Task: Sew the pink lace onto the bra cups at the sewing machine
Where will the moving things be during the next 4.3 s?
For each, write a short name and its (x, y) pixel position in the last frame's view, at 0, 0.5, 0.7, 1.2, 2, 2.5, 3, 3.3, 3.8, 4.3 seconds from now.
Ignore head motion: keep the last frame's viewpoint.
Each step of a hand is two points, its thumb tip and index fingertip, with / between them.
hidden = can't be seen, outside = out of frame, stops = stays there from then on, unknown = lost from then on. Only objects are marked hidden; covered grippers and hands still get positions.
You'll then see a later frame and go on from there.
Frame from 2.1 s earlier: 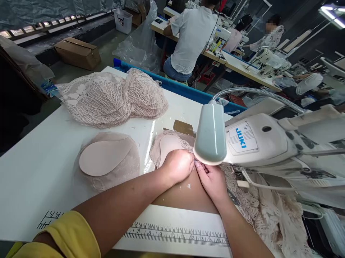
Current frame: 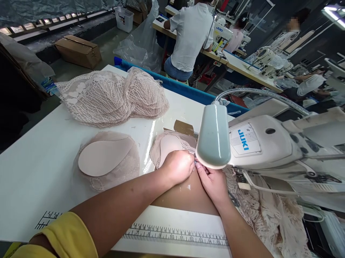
thin pale sewing thread: hidden hidden hidden hidden hidden hidden hidden (196, 164) (201, 175) (207, 190)
left hand: (193, 161)/(189, 167) (192, 161)/(190, 167) (192, 160)/(189, 167) (192, 161)/(189, 167) (192, 161)/(190, 167) (192, 161)/(190, 166) (194, 161)/(190, 168) (197, 161)/(192, 167) (223, 232)/(211, 226) (215, 195)/(203, 193)
right hand: (198, 164)/(194, 161) (198, 164)/(193, 161) (198, 164)/(194, 162) (198, 164)/(194, 161) (199, 163)/(195, 162) (199, 162)/(195, 162) (201, 163)/(194, 159) (200, 166)/(193, 159) (213, 181)/(201, 172) (211, 199)/(211, 211)

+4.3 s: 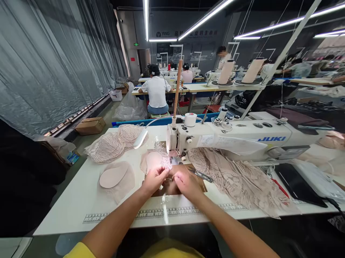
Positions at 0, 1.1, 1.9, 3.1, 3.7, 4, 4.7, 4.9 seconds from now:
thin pale sewing thread: (170, 172) (176, 182) (191, 183) (174, 165) (172, 166) (172, 164) stops
left hand: (172, 171)/(171, 175) (175, 192)/(176, 198) (190, 174)/(190, 182) (169, 177)/(171, 172) (172, 169)/(171, 174) (170, 165)/(171, 169) (168, 162)/(169, 165) (169, 161)/(168, 165)
right hand: (175, 177)/(178, 184) (187, 236)/(171, 228) (193, 189)/(193, 197) (178, 163)/(181, 175) (175, 168)/(175, 170) (175, 165)/(176, 168) (175, 162)/(175, 165) (175, 162)/(175, 165)

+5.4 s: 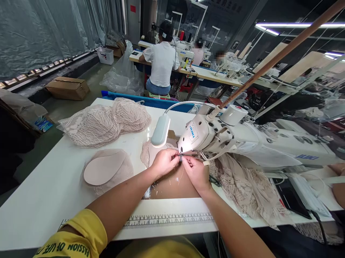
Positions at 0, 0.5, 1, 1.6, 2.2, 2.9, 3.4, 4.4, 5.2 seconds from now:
dark metal thread snips: (214, 181) (214, 181) (214, 181) (214, 181) (214, 181) (214, 181) (209, 184) (195, 192) (192, 164)
thin pale sewing thread: (181, 157) (178, 159) (177, 156) (179, 166) (192, 193) (191, 172) (186, 171) (186, 183) (177, 156)
left hand: (178, 157)/(177, 163) (175, 155)/(174, 158) (170, 147)/(169, 149) (176, 160)/(167, 160) (198, 206)/(188, 204) (190, 173)/(185, 175) (184, 172)/(179, 178) (189, 186)/(187, 188) (175, 154)/(173, 159)
right hand: (185, 158)/(182, 158) (183, 166)/(180, 159) (182, 181)/(174, 173) (188, 172)/(181, 168) (192, 186)/(196, 195) (254, 239)/(252, 235) (208, 175)/(200, 172) (198, 195)/(188, 197) (196, 173)/(191, 165)

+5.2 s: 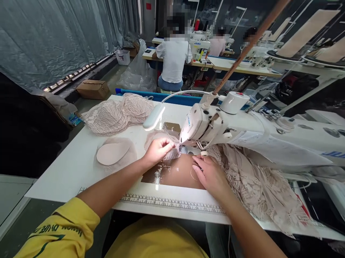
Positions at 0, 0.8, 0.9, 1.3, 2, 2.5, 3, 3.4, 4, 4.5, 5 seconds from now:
dark metal thread snips: (193, 156) (211, 171) stops
thin pale sewing thread: (176, 146) (180, 151) (180, 153) hidden hidden hidden hidden hidden hidden hidden hidden
right hand: (196, 165)/(192, 157) (182, 149)/(182, 153) (183, 148)/(182, 153) (182, 149)/(181, 152) stops

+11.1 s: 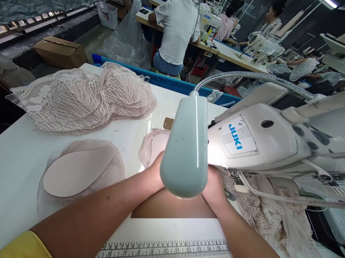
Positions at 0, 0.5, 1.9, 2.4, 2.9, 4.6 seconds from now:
left hand: (187, 162)/(182, 169) (186, 161)/(183, 170) (186, 161)/(183, 169) (186, 161)/(184, 169) (186, 161)/(184, 169) (220, 196)/(201, 195)
right hand: (194, 165)/(188, 168) (193, 164)/(188, 168) (193, 166)/(187, 164) (193, 165)/(187, 163) (193, 165)/(187, 162) (233, 210)/(218, 185)

